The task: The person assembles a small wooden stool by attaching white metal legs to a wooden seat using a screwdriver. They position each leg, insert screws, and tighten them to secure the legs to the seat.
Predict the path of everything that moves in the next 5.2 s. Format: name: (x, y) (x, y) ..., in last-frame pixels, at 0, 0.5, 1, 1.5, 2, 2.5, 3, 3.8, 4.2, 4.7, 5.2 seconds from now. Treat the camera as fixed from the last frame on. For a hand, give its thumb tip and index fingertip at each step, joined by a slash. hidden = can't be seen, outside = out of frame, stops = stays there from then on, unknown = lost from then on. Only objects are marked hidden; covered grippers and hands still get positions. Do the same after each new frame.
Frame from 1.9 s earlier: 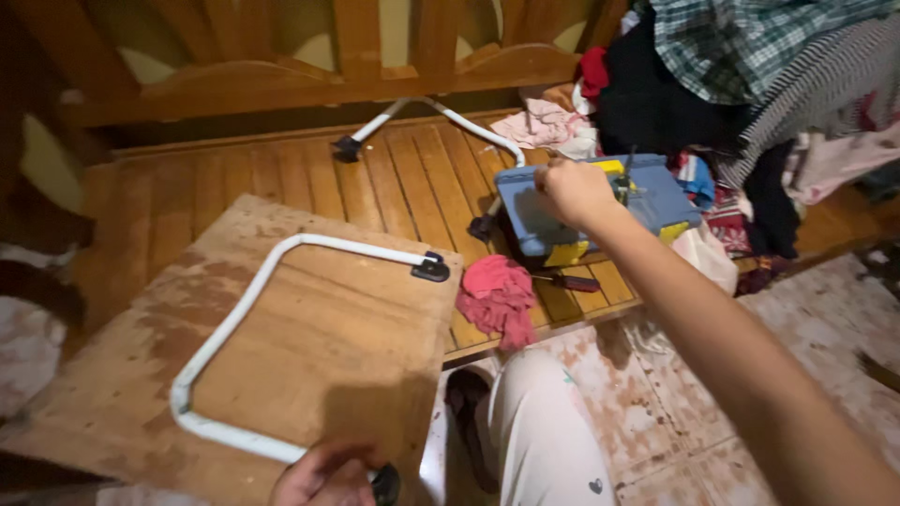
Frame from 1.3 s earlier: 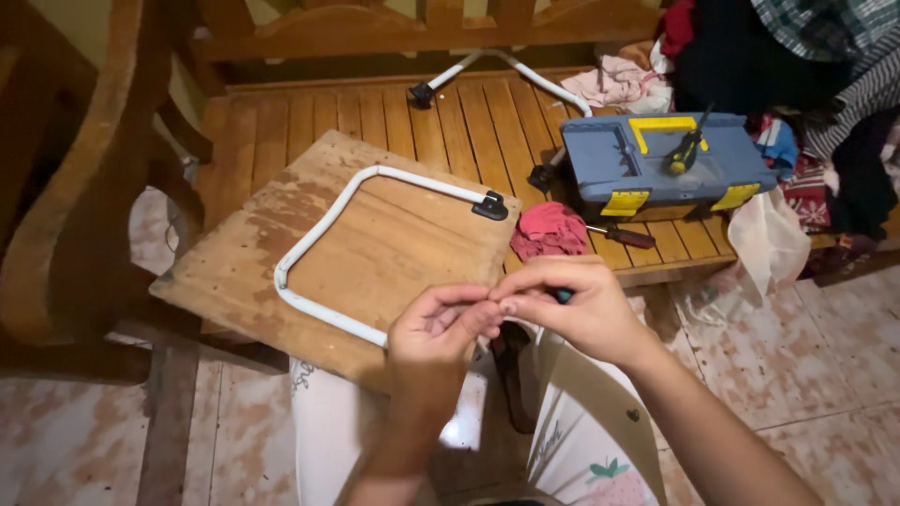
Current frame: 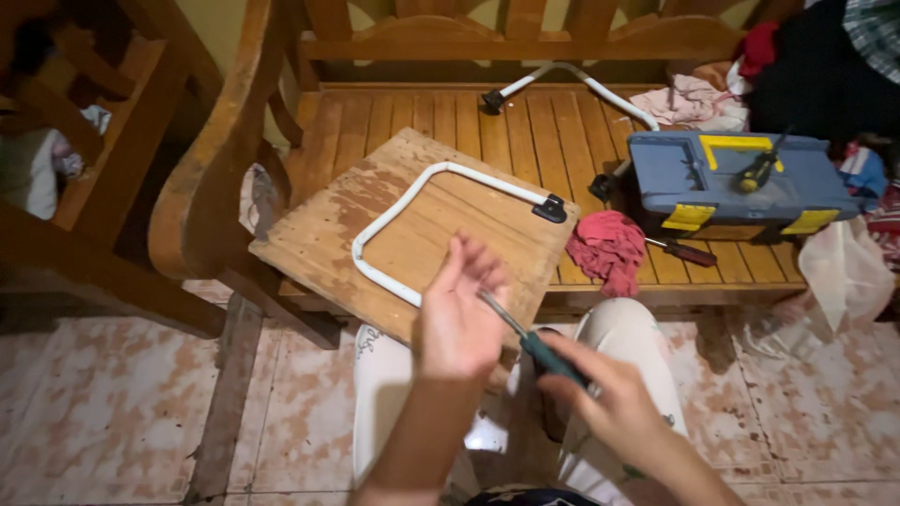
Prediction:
green-handled screwdriver: (534, 347) (559, 340) (562, 333) (571, 332) (570, 341) (554, 339) (584, 336) (562, 327) (513, 319) hidden hidden
small screw: hidden hidden hidden (503, 261) (517, 270) (529, 274) (518, 326) (505, 335) hidden hidden hidden
left hand: (447, 241)/(464, 238) (473, 244)/(487, 229) (487, 253)/(507, 239) (490, 256)/(507, 250) (504, 259)/(527, 261) (516, 278)/(545, 258) (467, 318)/(465, 295) (455, 353)/(452, 339) (451, 341)/(453, 343) (460, 348)/(452, 339) (435, 342)/(434, 330)
right hand: (551, 384)/(548, 338) (575, 380)/(581, 331) (580, 369)/(585, 322) (600, 358)/(575, 325) (595, 364)/(576, 329) (562, 362)/(549, 325) (595, 355)/(579, 328) (591, 339)/(560, 312) (562, 316)/(517, 296) (556, 334)/(528, 307) (535, 347)/(501, 307)

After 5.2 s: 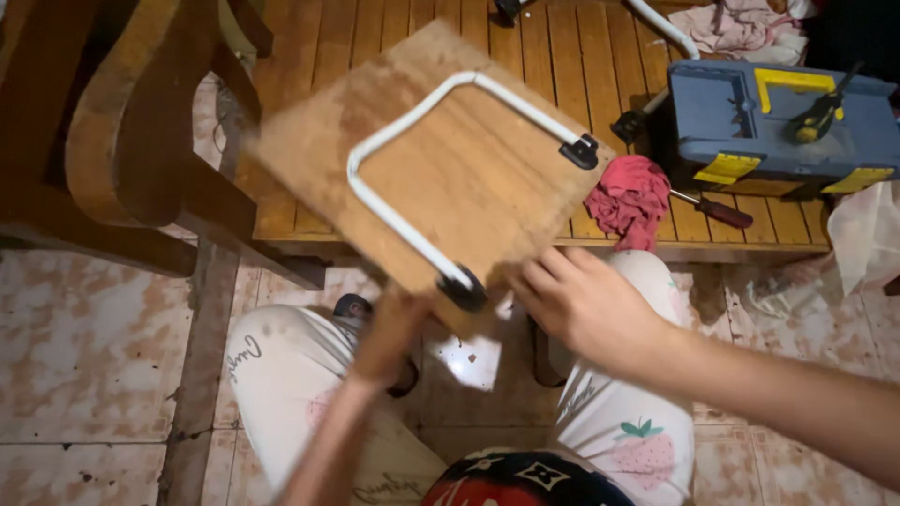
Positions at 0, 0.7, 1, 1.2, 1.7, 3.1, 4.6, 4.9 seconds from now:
wooden stool seat with one attached white leg: (436, 169) (427, 133) (435, 130) (425, 133) (427, 132) (446, 127) (341, 161) (331, 162)
green-handled screwdriver: hidden (429, 210) (423, 196) (426, 193) (427, 195) hidden (374, 211) (349, 209)
left hand: (433, 293)/(432, 279) (409, 234)/(406, 206) (429, 217)/(416, 199) (427, 213)/(421, 193) (430, 208)/(428, 192) (434, 230)/(439, 206) (321, 254)/(306, 245) (301, 252)/(290, 245)
right hand: (550, 317)/(517, 270) (435, 199)/(422, 189) (427, 202)/(420, 190) (434, 193)/(428, 174) (432, 204)/(425, 176) (440, 224)/(450, 199) (389, 229)/(380, 198) (388, 197)/(344, 182)

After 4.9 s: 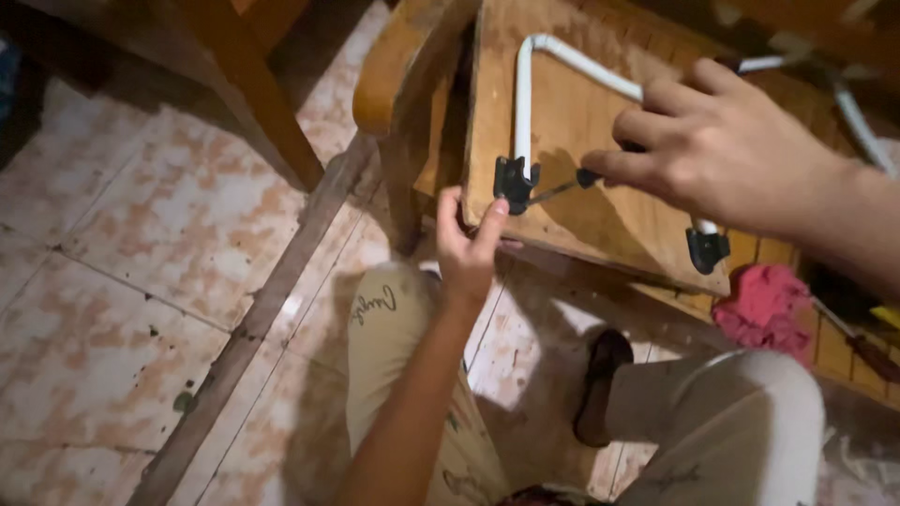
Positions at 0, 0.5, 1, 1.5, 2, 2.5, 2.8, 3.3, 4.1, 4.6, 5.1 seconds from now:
wooden stool seat with one attached white leg: (591, 126) (570, 108) (574, 113) (574, 117) (579, 122) (585, 124) (586, 127) (601, 129) (624, 165) (607, 166) (631, 161)
green-handled screwdriver: (584, 179) (563, 179) (562, 187) (539, 191) (537, 198) (543, 197) (549, 203) (549, 208) (721, 302) (686, 307) (664, 294)
left hand: (497, 201)/(482, 191) (474, 189)/(463, 186) (470, 193)/(463, 187) (469, 194)/(463, 189) (474, 199)/(468, 195) (476, 202)/(471, 200) (479, 204)/(473, 201) (481, 215)/(473, 204) (516, 239)/(505, 257) (532, 142)/(510, 139) (533, 229)/(538, 231)
right hand: (630, 181)/(595, 151) (605, 203)/(587, 145) (593, 212)/(593, 162) (562, 179)/(577, 153) (556, 195)/(574, 183) (554, 195)/(574, 192) (603, 196)/(570, 176) (571, 215)/(592, 213) (697, 313)/(704, 309) (661, 308)/(667, 314) (658, 282)/(633, 272)

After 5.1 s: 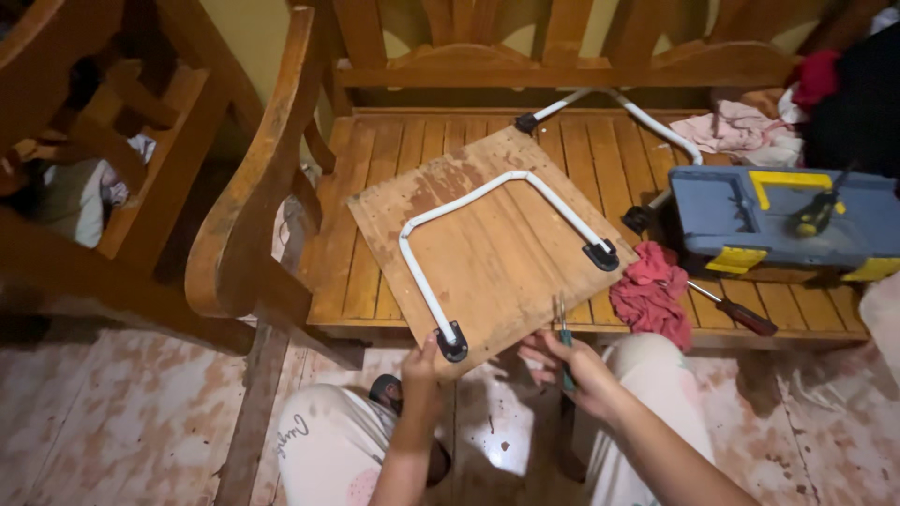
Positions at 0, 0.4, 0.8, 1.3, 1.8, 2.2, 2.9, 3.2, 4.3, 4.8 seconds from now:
wooden stool seat with one attached white leg: (488, 246) (497, 285) (493, 289) (480, 271) (495, 261) stops
white U-shaped metal leg with black brackets: (626, 104) (626, 104) (626, 104) (626, 104) (626, 104) (627, 92) (582, 87) (553, 125) (386, 179) (371, 197)
green-handled screwdriver: (565, 340) (601, 335) (613, 301) (604, 264) (620, 270) (632, 266) (657, 268) (649, 286) (429, 261) (414, 261)
left hand: (433, 335)/(443, 333) (448, 371)/(462, 362) (431, 379)/(433, 371) (470, 370)/(470, 363) (514, 157)/(508, 162) (533, 136)/(511, 112) (436, 124)/(426, 124) (389, 189)/(386, 176) (385, 341)/(388, 314) (397, 343)/(393, 318)
right hand: (552, 334)/(535, 332) (581, 323)/(579, 326) (601, 296)/(596, 296) (592, 271)/(595, 264) (608, 265)/(611, 259) (614, 259)/(614, 256) (637, 257)/(633, 249) (707, 267)/(617, 241) (395, 261)/(404, 251) (385, 266)/(380, 247)

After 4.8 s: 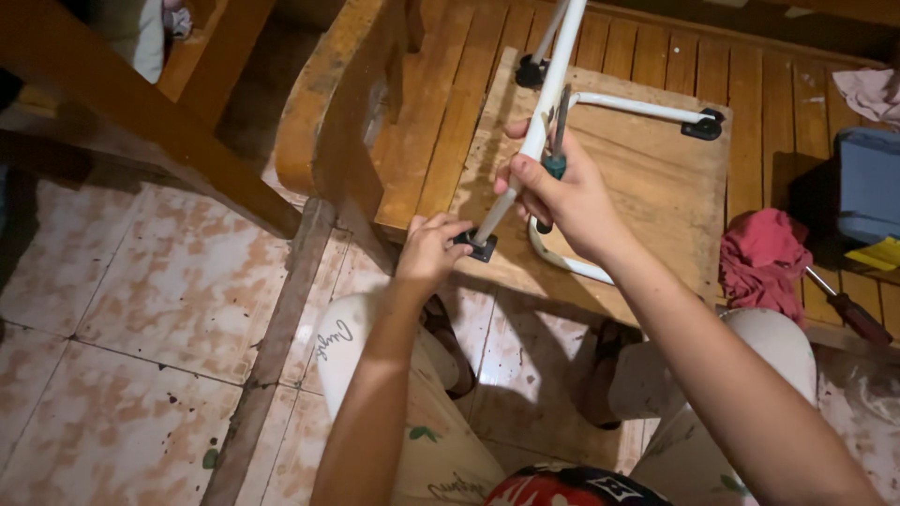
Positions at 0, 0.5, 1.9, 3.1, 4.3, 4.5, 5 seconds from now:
white U-shaped metal leg with black brackets: (561, 56) (584, 64) (517, 83) (524, 102) (403, 71) (392, 74) (400, 59)
green-handled screwdriver: (554, 162) (581, 181) (521, 160) (534, 166) (431, 164) (463, 186) (557, 166)
right hand: (520, 160)/(513, 135) (542, 178)/(533, 180) (487, 164)/(483, 164) (499, 162)/(500, 164) (397, 174)/(394, 162) (433, 191)/(429, 177) (550, 177)/(549, 168)

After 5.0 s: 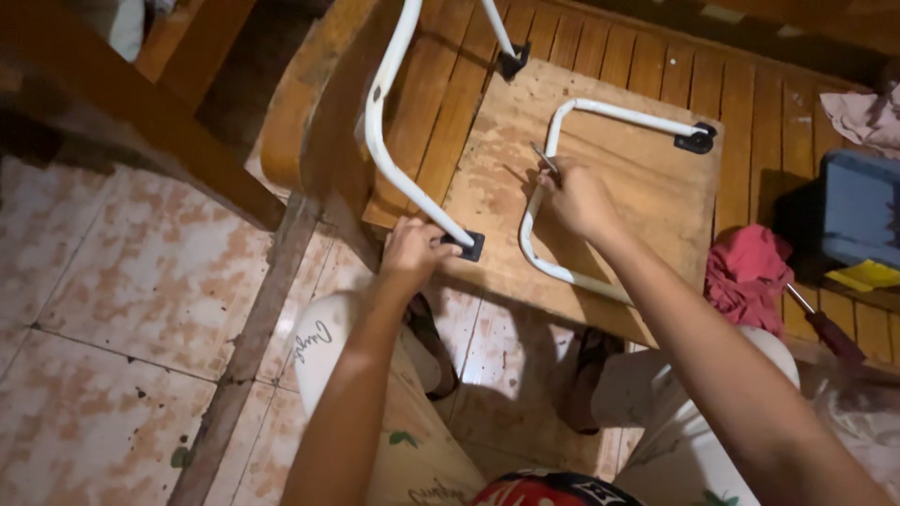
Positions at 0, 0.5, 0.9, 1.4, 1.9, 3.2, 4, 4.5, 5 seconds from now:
white U-shaped metal leg with black brackets: (397, 49) (373, 26) (367, 50) (377, 55) (393, 62) (382, 80) (374, 76) (386, 44) (345, 34)
green-handled screwdriver: (551, 169) (584, 137) (528, 243) (506, 236) (501, 231) (500, 236) (497, 230) (493, 219) hidden
left hand: (457, 253)/(449, 236) (407, 252)/(383, 221) (452, 257)/(455, 224) (452, 250)/(455, 233) (454, 252)/(454, 236) (449, 251)/(448, 233) (448, 250)/(448, 232) (444, 243)/(444, 225) (417, 257)/(411, 236)
right hand: (545, 179)/(544, 170) (561, 143)/(565, 144) (500, 255)/(494, 238) (481, 248)/(489, 234) (478, 250)/(485, 236) (475, 251)/(484, 239) (475, 245)/(484, 240) (471, 234)/(485, 233) (777, 257)/(773, 240)

